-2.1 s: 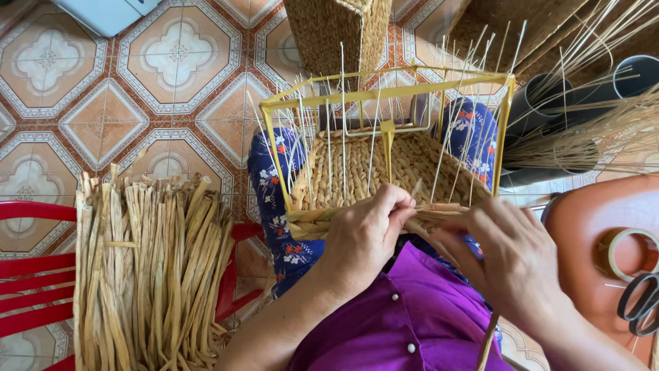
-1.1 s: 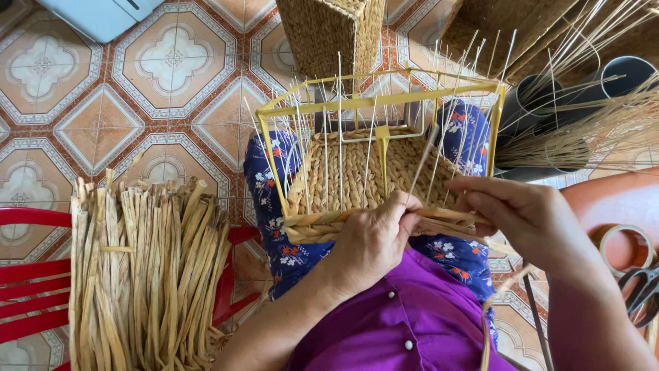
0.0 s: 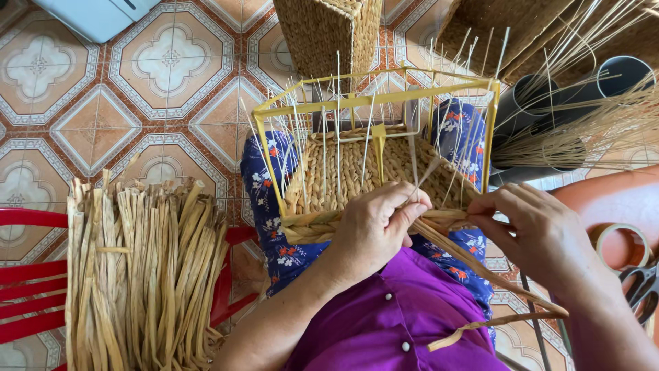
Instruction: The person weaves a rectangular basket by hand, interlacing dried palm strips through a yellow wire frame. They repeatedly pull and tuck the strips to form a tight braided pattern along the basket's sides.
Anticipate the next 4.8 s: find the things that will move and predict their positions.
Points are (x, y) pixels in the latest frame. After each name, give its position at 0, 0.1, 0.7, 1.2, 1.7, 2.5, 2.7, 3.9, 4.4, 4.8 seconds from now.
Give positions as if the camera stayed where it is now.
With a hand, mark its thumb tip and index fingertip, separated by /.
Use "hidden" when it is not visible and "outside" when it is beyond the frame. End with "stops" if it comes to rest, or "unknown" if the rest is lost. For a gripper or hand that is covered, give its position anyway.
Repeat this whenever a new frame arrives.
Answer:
long dried palm strip: hidden hidden hidden hidden hidden hidden hidden hidden (140, 252) (120, 234)
dried palm strip: (505, 283) (494, 273) (529, 163) (545, 173) (476, 214) (477, 208) (460, 221) (479, 248) stops
left hand: (417, 206)/(418, 202) (407, 200)/(408, 193) (434, 210)/(425, 207) (427, 210)/(423, 206) (444, 204)/(441, 201) (459, 215)/(457, 203) (449, 216)/(446, 208) (235, 230)/(237, 217) (149, 274)/(140, 274) (121, 254)/(112, 251)
right hand: (476, 221)/(481, 208) (479, 223)/(489, 210) (523, 234)/(520, 216) (502, 201)/(492, 200) (491, 232)/(493, 197) (491, 220)/(480, 200) (469, 211)/(470, 179) unknown

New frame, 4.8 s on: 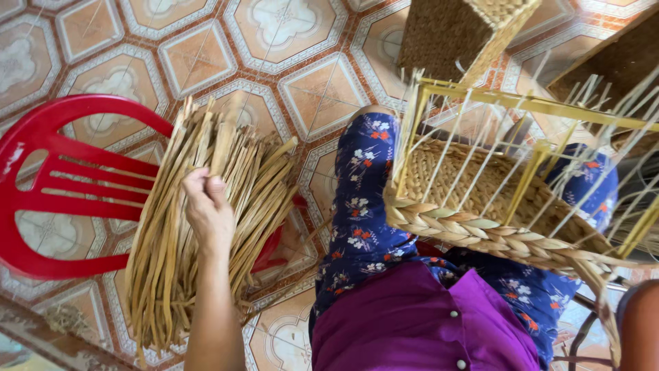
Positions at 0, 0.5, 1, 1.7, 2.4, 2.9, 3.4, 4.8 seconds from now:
woven basket with yellow wire frame: hidden (510, 184) (496, 179) (499, 175) (497, 176) (505, 179) (478, 177) (492, 176)
long dried palm strip: (220, 160) (598, 315) outside outside outside outside outside outside
dried palm strip: (602, 304) (602, 304) (609, 305) (603, 307) (570, 295) (654, 199) (634, 133) outside
left hand: (216, 178)/(208, 172) (528, 310)/(539, 288) (571, 259)/(582, 238) (550, 268)/(560, 264) (576, 250)/(584, 234) (598, 275)/(589, 268) (591, 246)/(587, 232) (641, 282)/(609, 258)

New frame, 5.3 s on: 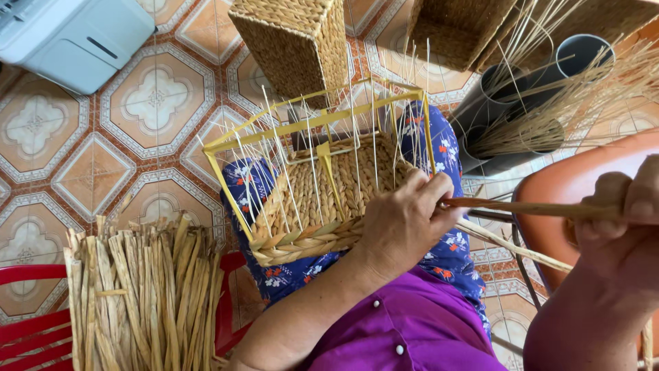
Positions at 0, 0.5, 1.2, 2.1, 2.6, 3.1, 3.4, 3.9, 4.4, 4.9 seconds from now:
long dried palm strip: (515, 248) (589, 252) (544, 142) (426, 91) (398, 152) (378, 296) (340, 314) (345, 317) (345, 307) (282, 337)
dried palm strip: (546, 209) (526, 261) (460, 306) (449, 313) (457, 311) (455, 308) (412, 287) (499, 250) (273, 153) (248, 146)
left hand: (463, 206)/(446, 197) (433, 196)/(430, 198) (426, 184)/(428, 174) (439, 188)/(413, 174) (361, 254)/(368, 256) outside (390, 227)/(403, 224) (430, 207)/(434, 202) (377, 220)/(369, 208) (394, 234)/(394, 222)
right hand: outside/(647, 231) (453, 225)/(447, 204) (446, 194)/(452, 181) (441, 218)/(429, 192) (440, 215)/(449, 187) (441, 217)/(432, 189) (432, 202)/(429, 188) (436, 195)/(431, 181) (426, 194)/(426, 189) (454, 190)/(448, 183)

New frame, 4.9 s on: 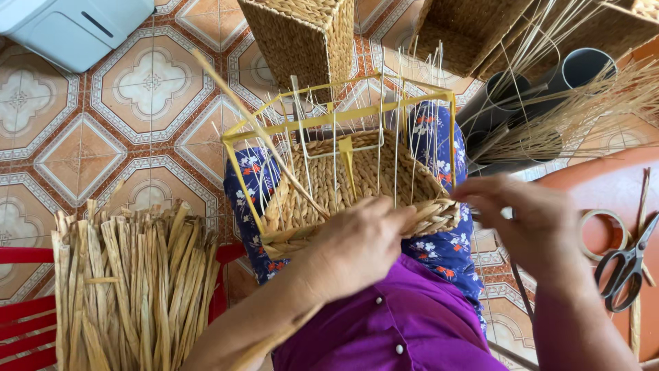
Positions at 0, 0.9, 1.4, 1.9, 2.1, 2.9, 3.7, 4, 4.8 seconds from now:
long dried palm strip: (288, 330) (277, 217) (268, 268) (276, 297) (293, 289) (355, 259) (278, 170) (284, 183) (251, 242)
dried palm strip: (263, 134) (344, 203) (393, 244) (332, 242) (322, 140) (287, 233) (355, 254) (380, 262) (361, 274)
left hand: (405, 231)/(404, 219) (413, 224)/(409, 194) (390, 269)/(378, 233) (345, 217)/(367, 237) (372, 202)/(389, 204) (338, 227)/(341, 202) (361, 242)/(353, 223) (363, 298)/(348, 273) (354, 235)/(325, 201)
right hand: (469, 191)/(463, 184) (417, 213)/(415, 202) (418, 203)/(422, 197) (405, 224)/(403, 207) (408, 211)/(413, 197) (410, 206)/(410, 203) (395, 211)/(396, 199) (403, 208)/(402, 196) (387, 215)/(381, 205)

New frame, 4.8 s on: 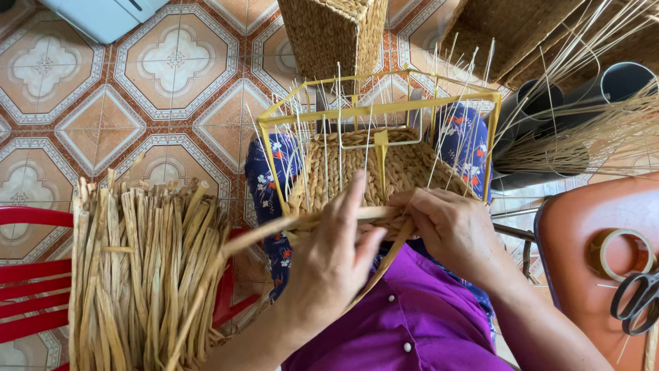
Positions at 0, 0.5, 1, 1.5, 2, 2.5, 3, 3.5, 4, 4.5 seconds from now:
woven basket with yellow wire frame: (381, 165) (380, 164) (386, 166) (387, 167) (383, 168) (388, 168) (393, 167) (396, 172) (392, 165) (390, 168)
long dried palm strip: (273, 227) (298, 246) (288, 304) (334, 291) (331, 284) (330, 286) (272, 233) (314, 248) (255, 242) (241, 251)
dried palm strip: (381, 268) (354, 190) (326, 111) (466, 94) (384, 181) (246, 226) hidden hidden hidden hidden
left hand: (380, 228)/(355, 191) (393, 288)/(390, 224) (371, 212)/(376, 217) (380, 188)/(372, 182) (340, 213)/(348, 210) (183, 237)/(163, 215) (368, 239)/(377, 208) (363, 222)/(379, 193) (344, 244)/(331, 213) (339, 248)/(341, 214)
right hand: (412, 211)/(406, 200) (437, 194)/(434, 183) (401, 202)/(406, 187) (393, 201)/(399, 202) (429, 201)/(422, 193) (462, 211)/(459, 198) (413, 228)/(410, 197) (391, 218)/(390, 205) (378, 216)/(379, 211) (396, 204)/(399, 193)

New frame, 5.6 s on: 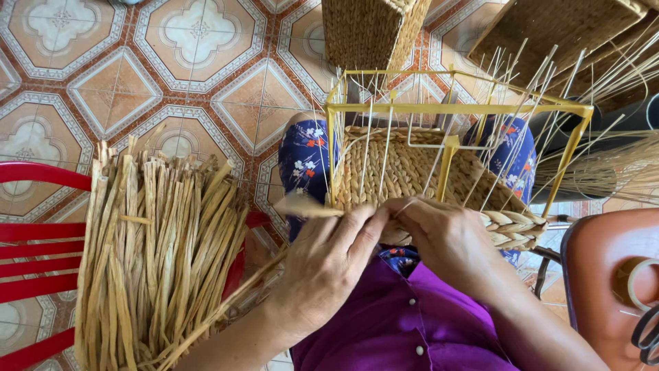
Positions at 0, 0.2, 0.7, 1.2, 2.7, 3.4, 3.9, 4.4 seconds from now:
woven basket with yellow wire frame: (445, 170) (447, 167) (444, 171) (444, 173) (438, 172) (425, 167) (439, 157) (439, 167)
long dried palm strip: (247, 283) (237, 291) (329, 233) (310, 228) hidden (305, 263) stops
dried palm strip: (309, 209) (277, 188) (269, 214) (260, 241) hidden (305, 201) stops
left hand: (368, 239)/(381, 211) (345, 237)/(364, 209) (367, 199)/(362, 197) (380, 248)/(391, 233) (345, 226)/(350, 217) (221, 192)/(218, 180) (163, 173)/(157, 174) (84, 164)/(56, 154)
right hand: (402, 217)/(400, 208) (420, 216)/(417, 201) (395, 211)/(394, 200) (382, 214)/(381, 198) (368, 201)/(370, 189) (416, 212)/(412, 188) (451, 223)/(438, 213) (386, 213)/(388, 184)

